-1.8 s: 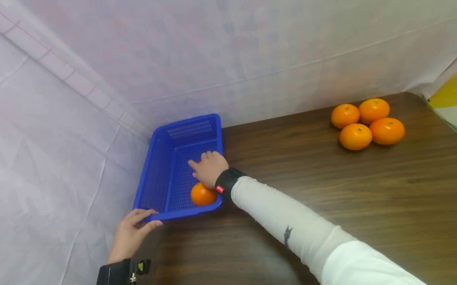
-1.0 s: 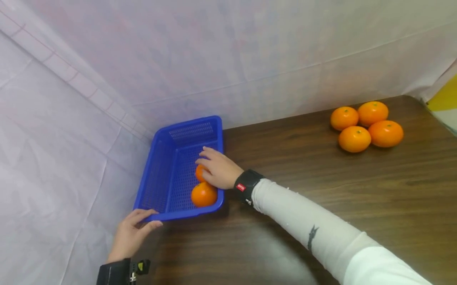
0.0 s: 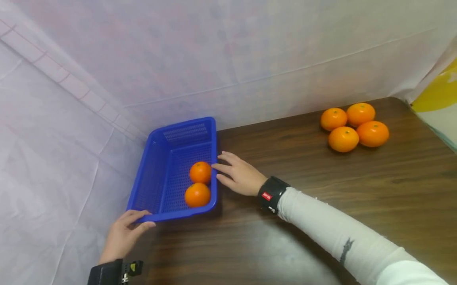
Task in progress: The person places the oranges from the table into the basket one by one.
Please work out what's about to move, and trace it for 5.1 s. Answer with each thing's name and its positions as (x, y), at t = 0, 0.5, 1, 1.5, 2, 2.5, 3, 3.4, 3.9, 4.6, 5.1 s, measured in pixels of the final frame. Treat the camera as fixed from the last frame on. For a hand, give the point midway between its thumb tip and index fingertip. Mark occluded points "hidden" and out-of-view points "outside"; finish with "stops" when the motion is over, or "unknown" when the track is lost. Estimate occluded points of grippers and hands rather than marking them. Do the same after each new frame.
right hand: (214, 171) (233, 169) (249, 169) (269, 162) (287, 155) (306, 149) (326, 141) stops

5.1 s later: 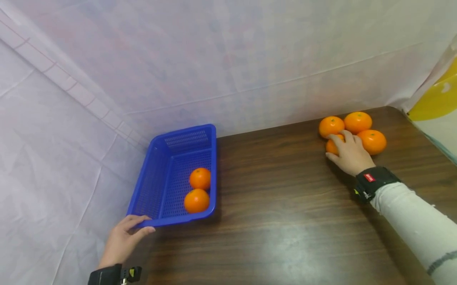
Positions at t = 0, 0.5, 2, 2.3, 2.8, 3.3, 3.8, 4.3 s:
orange: (338, 145) (336, 146) (296, 157) (286, 159) (267, 164) (256, 166) (244, 169) (232, 170)
right hand: (325, 145) (323, 146) (284, 157) (273, 160) (256, 165) (245, 167) (232, 170) (220, 172)

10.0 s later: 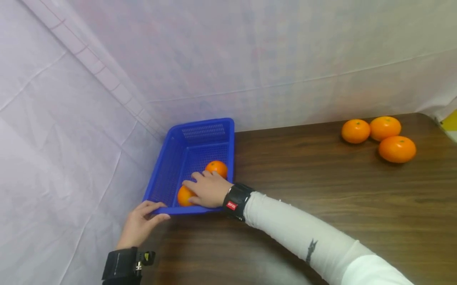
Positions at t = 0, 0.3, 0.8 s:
right hand: (184, 191) (190, 191) (203, 190)

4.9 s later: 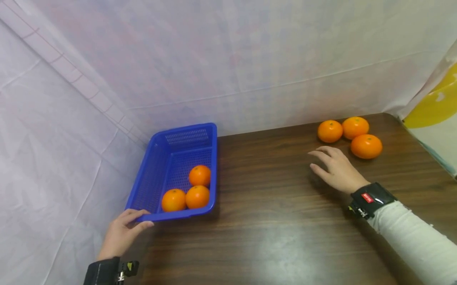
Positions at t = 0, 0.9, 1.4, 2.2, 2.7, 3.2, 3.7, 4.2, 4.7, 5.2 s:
orange: (366, 146) (366, 146) (366, 146) (366, 144) (365, 144) (365, 144) (365, 145) (365, 146) (362, 149) (349, 150)
right hand: (307, 159) (325, 152) (339, 147) (351, 141) (351, 141) (351, 142) (353, 143) (352, 145) (348, 148) (335, 149)

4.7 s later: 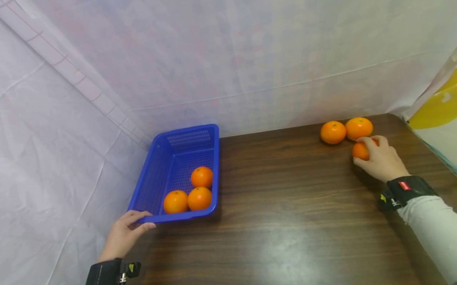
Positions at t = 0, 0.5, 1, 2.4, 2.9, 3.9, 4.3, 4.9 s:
orange: (366, 150) (353, 151) (335, 153) (302, 158) (286, 160) (256, 157) (243, 157) (228, 158)
right hand: (352, 149) (339, 151) (323, 153) (291, 159) (276, 162) (246, 161) (234, 161) (220, 162)

